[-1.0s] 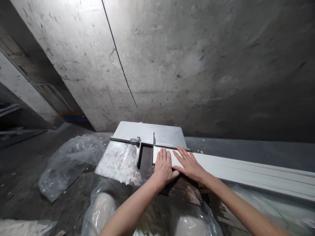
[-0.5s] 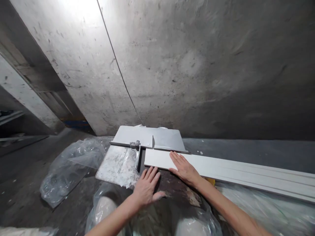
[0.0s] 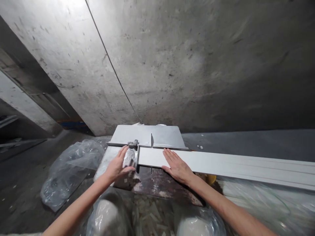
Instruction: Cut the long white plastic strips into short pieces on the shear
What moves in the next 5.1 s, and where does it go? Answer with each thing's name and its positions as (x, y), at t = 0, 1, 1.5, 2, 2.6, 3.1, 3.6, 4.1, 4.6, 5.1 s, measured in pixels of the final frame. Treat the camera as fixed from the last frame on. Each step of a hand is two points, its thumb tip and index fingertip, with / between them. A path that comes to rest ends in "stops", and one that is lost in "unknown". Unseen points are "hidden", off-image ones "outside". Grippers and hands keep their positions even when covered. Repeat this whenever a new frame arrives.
bundle of long white plastic strips: (226, 165) (209, 163) (201, 162) (198, 161) (214, 154) (218, 145) (223, 166) (215, 163) (217, 156) (222, 148)
sliding saw table with metal fence: (148, 173) (151, 175) (151, 175) (151, 175) (149, 163) (150, 155) (150, 173) (148, 172) (148, 164) (148, 156)
bunch of short white plastic pieces: hidden hidden hidden hidden hidden (148, 143) (148, 193) hidden hidden hidden
left hand: (132, 166)/(127, 148) (168, 168)/(156, 151) (167, 169)/(154, 150) (168, 168)/(154, 150) (147, 159)/(146, 146) (147, 151)/(146, 138) (145, 209)/(149, 176) (130, 174)/(125, 152) (147, 160)/(145, 138) (148, 153)/(146, 138)
right hand: (163, 166)/(163, 152) (212, 165)/(208, 163) (204, 158)/(212, 167) (186, 153)/(184, 147) (165, 159)/(165, 144) (164, 150)/(164, 138) (169, 169)/(169, 153) (150, 165)/(150, 150) (162, 160)/(161, 145) (161, 152)/(160, 140)

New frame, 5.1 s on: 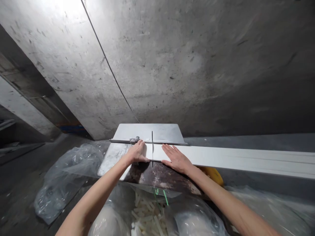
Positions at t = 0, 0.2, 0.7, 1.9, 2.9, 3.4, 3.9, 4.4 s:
bundle of long white plastic strips: (231, 159) (232, 173) (227, 179) (234, 170) (228, 175) (238, 153) (242, 181) (235, 180)
sliding saw table with metal fence: (149, 165) (150, 181) (149, 184) (149, 175) (149, 184) (148, 158) (149, 184) (148, 185)
bunch of short white plastic pieces: (148, 151) (148, 163) hidden hidden hidden hidden hidden hidden
bunch of short white plastic pieces: hidden hidden hidden hidden hidden (148, 146) (145, 198) hidden
left hand: (148, 162)/(146, 145) (147, 177)/(145, 155) (136, 224)/(135, 184) (148, 171)/(145, 151) (149, 178)/(146, 148) (149, 156)/(145, 139) (142, 218)/(146, 181) (143, 189)/(138, 156)
right hand: (162, 161)/(161, 147) (165, 175)/(164, 157) (148, 177)/(147, 160) (163, 171)/(162, 154) (158, 176)/(159, 156) (161, 154)/(161, 142) (167, 181)/(165, 162) (147, 168)/(154, 151)

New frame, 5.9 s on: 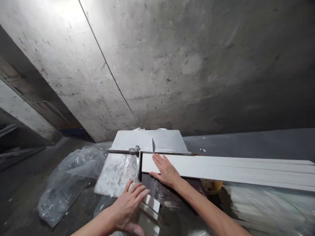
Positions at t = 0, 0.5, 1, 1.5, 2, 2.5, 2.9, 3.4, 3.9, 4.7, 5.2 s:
bundle of long white plastic strips: (227, 169) (227, 167) (217, 144) (235, 170) (220, 168) (210, 152) (212, 150) (224, 168) (210, 167) (204, 152) (207, 167)
sliding saw table with metal fence: (150, 180) (150, 178) (149, 154) (150, 180) (149, 179) (149, 164) (149, 161) (150, 180) (150, 178) (150, 164) (150, 179)
bunch of short white plastic pieces: hidden hidden (149, 143) (149, 173) hidden hidden hidden hidden hidden hidden hidden
bunch of short white plastic pieces: hidden hidden hidden hidden hidden hidden (150, 148) (146, 208) hidden hidden hidden
bunch of short white plastic pieces: hidden hidden hidden hidden hidden hidden hidden hidden hidden (150, 150) (151, 216)
left hand: (144, 235)/(148, 191) (151, 175)/(147, 148) (151, 152)/(146, 136) (148, 190)/(147, 163) (145, 188)/(139, 158) (150, 160)/(145, 139) (151, 158)/(147, 141) (144, 227)/(149, 186) (151, 177)/(146, 149) (151, 161)/(147, 144) outside/(154, 193)
right hand: (153, 173)/(153, 157) (156, 171)/(157, 153) (160, 150)/(161, 139) (167, 175)/(166, 158) (147, 165)/(153, 149) (162, 158)/(163, 145) (162, 156)/(163, 143) (160, 174)/(161, 157) (152, 168)/(157, 151) (161, 159)/(162, 146) (157, 173)/(157, 157)

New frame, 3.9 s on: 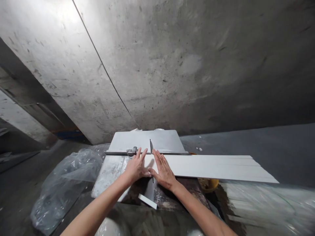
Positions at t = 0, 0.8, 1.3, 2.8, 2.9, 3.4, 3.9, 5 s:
bundle of long white plastic strips: (206, 167) (200, 151) (203, 166) (199, 166) (200, 167) (181, 166) (177, 151) (171, 165)
sliding saw table with metal fence: (148, 180) (147, 165) (148, 181) (148, 181) (149, 181) (148, 180) (147, 164) (148, 180)
bunch of short white plastic pieces: hidden (147, 151) (150, 218) hidden hidden hidden hidden hidden
bunch of short white plastic pieces: hidden hidden hidden (148, 168) (147, 187) hidden hidden hidden
left hand: (149, 179)/(143, 150) (149, 162)/(144, 145) outside/(152, 194) (146, 185)/(144, 160) (145, 206)/(146, 174) (146, 179)/(140, 151) (148, 160)/(142, 140) (139, 213)/(137, 180)
right hand: (150, 170)/(154, 152) (159, 160)/(159, 146) (155, 174)/(155, 158) (164, 175)/(164, 158) (164, 176)/(164, 159) (147, 166)/(152, 150) (162, 159)/(162, 146) (149, 173)/(150, 156)

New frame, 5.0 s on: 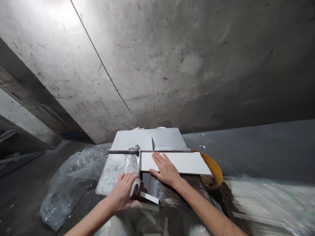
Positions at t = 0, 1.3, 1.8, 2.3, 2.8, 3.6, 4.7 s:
bundle of long white plastic strips: (173, 163) (179, 159) (164, 162) (164, 159) (166, 145) (155, 161) (161, 151)
sliding saw table with metal fence: (151, 177) (150, 173) (150, 178) (149, 172) (148, 156) (150, 177) (149, 163)
left hand: (142, 209)/(139, 177) (148, 173)/(146, 153) (140, 201)/(137, 175) (151, 168)/(146, 145) (150, 155)/(146, 139) (140, 196)/(136, 170) (151, 161)/(147, 145)
right hand: (151, 170)/(152, 154) (163, 168)/(164, 152) (146, 169)/(149, 153) (160, 166)/(161, 151) (159, 151)/(161, 141) (146, 167)/(149, 152) (157, 157)/(158, 145)

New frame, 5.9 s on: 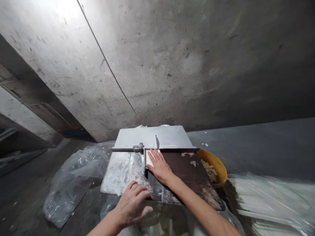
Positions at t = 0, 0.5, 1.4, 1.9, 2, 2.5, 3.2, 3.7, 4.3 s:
bundle of long white plastic strips: (153, 159) (153, 159) (153, 160) (153, 159) (154, 159) (153, 158) (152, 142) (153, 159) (153, 160)
sliding saw table with metal fence: (157, 176) (157, 176) (158, 173) (157, 174) (157, 174) (157, 172) (154, 152) (156, 176) (155, 175)
left hand: (150, 211)/(150, 197) (143, 177)/(140, 161) (153, 175)/(149, 146) (150, 177)/(155, 168) (149, 174)/(153, 164) (155, 167)/(152, 144) (154, 150)/(151, 135) (156, 172)/(152, 154) (155, 175)/(151, 153)
right hand: (148, 164)/(150, 152) (153, 166)/(159, 154) (155, 176)/(161, 160) (156, 177)/(162, 160) (155, 177)/(162, 161) (156, 174)/(165, 156) (155, 150)/(163, 138) (159, 165)/(160, 155) (162, 175)/(161, 171)

